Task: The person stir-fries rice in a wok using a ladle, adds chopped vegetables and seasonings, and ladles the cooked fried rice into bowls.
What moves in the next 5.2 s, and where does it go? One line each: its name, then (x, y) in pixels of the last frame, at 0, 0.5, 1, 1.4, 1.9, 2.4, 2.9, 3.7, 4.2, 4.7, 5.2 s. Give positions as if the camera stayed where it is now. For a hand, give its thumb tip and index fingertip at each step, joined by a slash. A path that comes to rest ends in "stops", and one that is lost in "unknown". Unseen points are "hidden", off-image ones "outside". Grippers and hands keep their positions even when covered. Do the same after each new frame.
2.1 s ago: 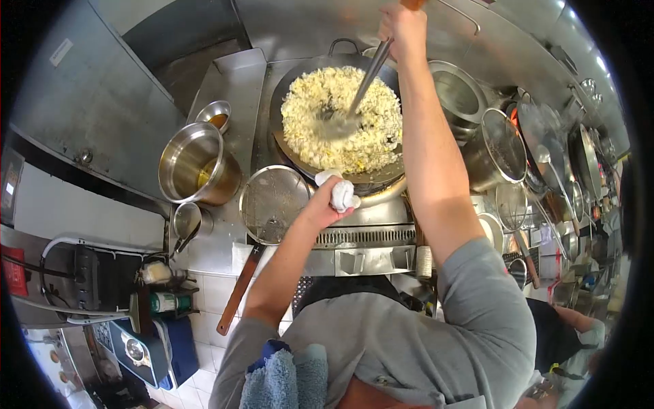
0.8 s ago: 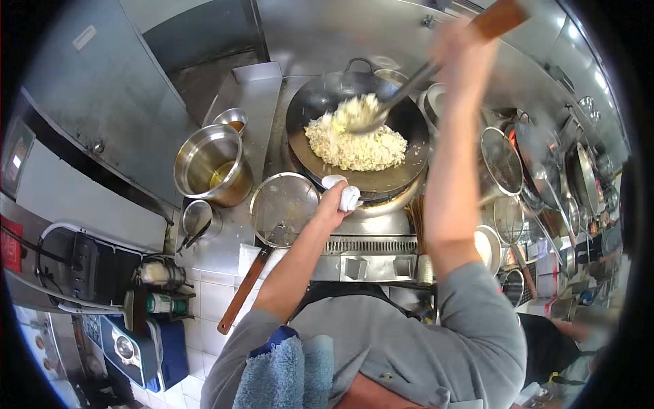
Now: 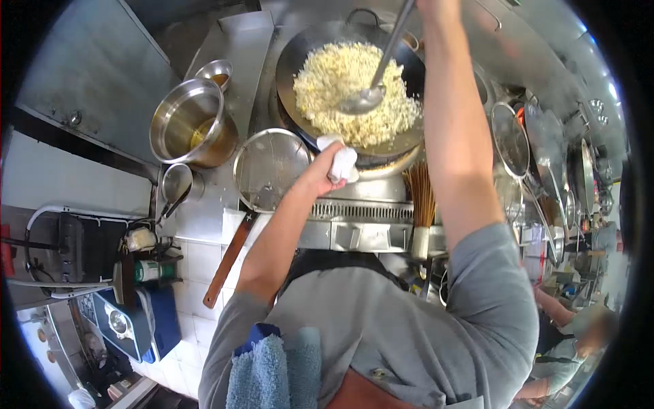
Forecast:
black wok: (353, 90) (352, 92) (356, 86) (365, 95) (393, 116) (391, 122) (367, 90) (375, 101) (358, 144) (380, 130) (388, 134)
metal ladle with wooden handle: (392, 43) (405, 77) (434, 93) (402, 49) (433, 53) (439, 70) (438, 17) (432, 74) (474, 84) (401, 189) (401, 189)
white cloth: (341, 162) (342, 161) (343, 162) (340, 163) (335, 158) (337, 163) (343, 163) (362, 182) (340, 243) (332, 146) (333, 152)
left hand: (342, 143)/(350, 155) (343, 144)/(350, 154) (343, 144)/(348, 154) (338, 143)/(343, 150) (342, 144)/(349, 154) (345, 145)/(352, 161) (338, 142)/(350, 154) (356, 178)/(362, 178) (341, 216)/(347, 212) (340, 133)/(350, 136) (347, 138)/(351, 144)
right hand: outside (425, 46)/(432, 62) (457, 45)/(467, 62) (429, 10)/(427, 15) (465, 105)/(462, 109) (471, 118)/(469, 119) outside/(507, 3) (483, 37)/(484, 55) (528, 69)/(529, 94) (351, 325)/(354, 324) (357, 395)/(352, 396)

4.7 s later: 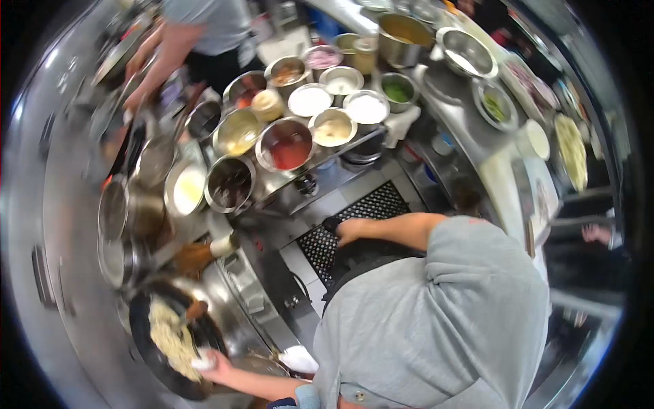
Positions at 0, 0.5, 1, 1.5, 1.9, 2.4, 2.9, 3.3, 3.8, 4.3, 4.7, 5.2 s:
black wok: (174, 339) (171, 334) (171, 332) (171, 333) (172, 335) (174, 334) (179, 330) (177, 330) (164, 352) (169, 368) (165, 365) (166, 361)
metal ladle with wooden handle: (186, 319) (186, 319) (186, 319) (186, 319) (186, 319) (186, 319) (186, 319) (186, 319) (186, 319) (125, 358) (124, 361) (124, 345)
white cloth: (203, 362) (205, 362) (208, 362) (210, 362) (208, 364) (209, 363) (206, 364) (206, 359) (203, 353) (203, 355) (202, 357) (202, 346)
left hand: (192, 364)/(191, 354) (190, 360)/(194, 352) (193, 365)/(202, 354) (191, 365)/(199, 356) (191, 367)/(200, 358) (189, 366)/(201, 356) (189, 359)/(195, 353) (192, 359)/(198, 346) (192, 365)/(193, 354) (196, 362)/(196, 354) (192, 361)/(195, 356) (200, 351)/(198, 344)
right hand: (342, 244)/(343, 235) (435, 146)/(439, 149) (429, 138)/(433, 142) (430, 137)/(433, 140) (431, 138)/(434, 142) (433, 138)/(435, 142) (427, 151)/(439, 152) (412, 241)/(416, 235) (237, 258)/(221, 239) (104, 374)/(108, 367) (94, 380)/(96, 375) (87, 361)/(89, 356)

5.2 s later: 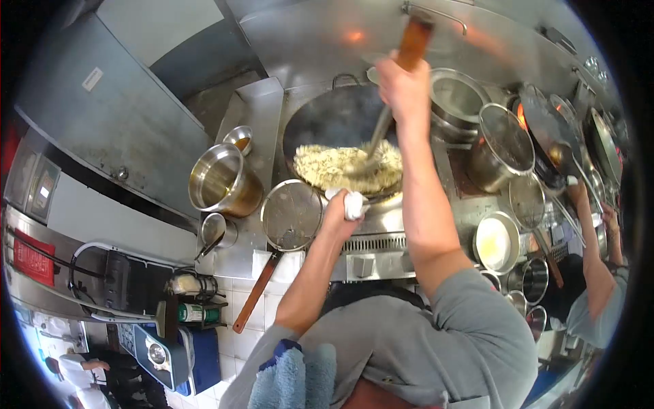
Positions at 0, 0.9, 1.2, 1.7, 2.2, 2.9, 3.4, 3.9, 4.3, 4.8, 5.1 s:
black wok: (345, 143) (334, 137) (334, 142) (331, 140) (328, 139) (332, 139) (345, 131) (341, 167) (349, 157) (345, 136) (342, 129)
metal ladle with wooden handle: (388, 112) (350, 100) (375, 111) (351, 78) (335, 89) (370, 120) (389, 61) (390, 76) (394, 117) (368, 54) (391, 87)
white cloth: (352, 203) (338, 194) (336, 197) (339, 197) (340, 198) (340, 198) (341, 198) (345, 253) (349, 231) (336, 195) (337, 198)
left hand: (347, 199)/(355, 200) (334, 179)/(340, 183) (336, 183)/(341, 190) (336, 182)/(343, 189) (338, 185)/(346, 194) (338, 182)/(344, 192) (338, 184)/(344, 190) (343, 222)/(348, 216) (345, 220)/(351, 220) (332, 181)/(335, 182) (336, 182)/(340, 189)
right hand: (385, 45)/(394, 56) (342, 28)/(354, 42) (365, 50)/(376, 61) (324, 18)/(332, 21) (301, 36)/(307, 43) (367, 81)/(376, 91) (383, 14)/(392, 18) (383, 15)/(394, 26) (385, 40)/(394, 56) outside/(367, 8) (363, 34)/(373, 45)

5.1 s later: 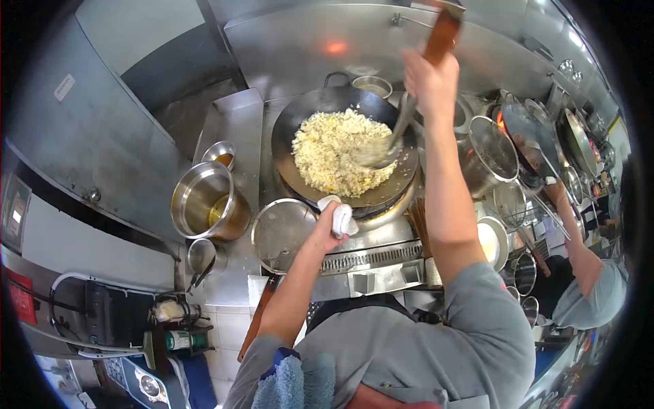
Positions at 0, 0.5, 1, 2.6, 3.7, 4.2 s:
black wok: (344, 146) (337, 147) (337, 148) (396, 179) (342, 169) (338, 153)
metal ladle with wooden handle: (408, 107) (362, 91) (374, 129) (434, 141) (418, 69) (390, 124)
white cloth: (341, 218) (341, 218) (342, 218) (350, 229) (339, 233) (341, 217)
left hand: (340, 202)/(344, 208) (341, 203)/(346, 211) (339, 202)/(347, 211) (366, 238)/(362, 228) (336, 222)/(337, 219) (339, 201)/(345, 211)
right hand: (395, 53)/(405, 66) (356, 32)/(364, 40) (382, 87)/(390, 102) (430, 114)/(429, 111) outside (393, 80)/(401, 90)

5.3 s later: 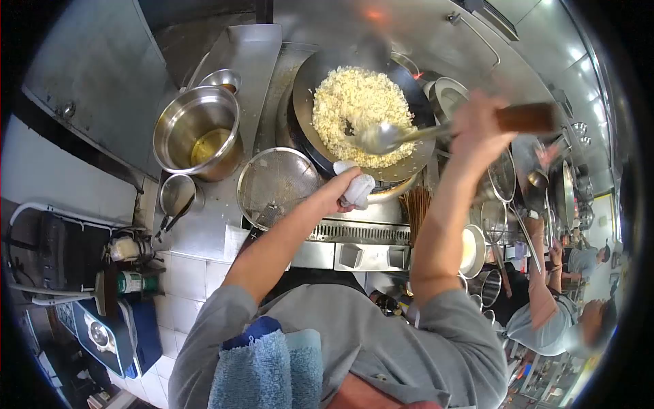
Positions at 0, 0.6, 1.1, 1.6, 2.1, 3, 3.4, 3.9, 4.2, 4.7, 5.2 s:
black wok: (363, 115) (374, 116) (379, 112) (375, 114) (373, 113) (372, 116) (379, 113) (375, 110) (375, 154) (396, 137) (387, 168)
metal ladle with wooden handle: (439, 131) (436, 104) (414, 86) (417, 92) (416, 74) (410, 73) (440, 118) (406, 77) (437, 91) (412, 118) (449, 113)
white cloth: (358, 187) (357, 187) (358, 187) (356, 186) (357, 187) (355, 187) (357, 188) (358, 184) (362, 251) (373, 201) (350, 256)
left hand: (359, 169)/(364, 182) (360, 170)/(363, 179) (361, 169)/(363, 179) (356, 168)/(361, 181) (363, 168)/(366, 180) (358, 173)/(362, 184) (362, 170)/(364, 182) (362, 168)/(364, 173) (362, 219)/(365, 213) (373, 185)/(377, 188) (352, 245)/(356, 238)
right hand: (475, 88)/(478, 96) (474, 80)/(482, 95) (474, 48)/(476, 62) (463, 57)/(467, 69) (462, 34)/(468, 46) (455, 33)/(463, 48) (479, 83)/(488, 100) (475, 36)/(470, 44) (519, 56)/(517, 65) (500, 111)/(494, 118) (529, 129)/(519, 139)

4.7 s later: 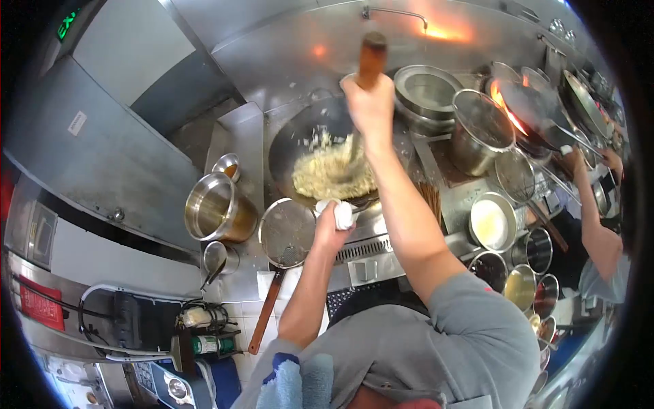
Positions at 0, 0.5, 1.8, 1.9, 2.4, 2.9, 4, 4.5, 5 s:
black wok: (335, 153) (337, 182) (353, 166) (347, 164) (320, 150) (323, 150) hidden hidden hidden
metal ladle with wooden handle: (358, 128) (386, 104) (400, 182) (400, 182) (400, 182) (400, 182) hidden hidden hidden
white cloth: (341, 214) (337, 267) (328, 206) (331, 208) (334, 208) (335, 210) hidden hidden hidden
small steel bowl for chopped greens: hidden hidden outside outside (356, 119) (363, 116) hidden hidden hidden
left hand: (334, 201)/(341, 202) (334, 256)/(338, 250) (326, 187)/(336, 200) (330, 189)/(338, 200) (325, 191)/(339, 200) (325, 193)/(337, 201) (464, 296)/(458, 299) (475, 299)/(469, 307) (486, 294)/(478, 302)
right hand: (349, 81)/(353, 91) (388, 69)/(394, 85) outside outside (385, 144)/(387, 147) (374, 135)/(372, 130) unknown

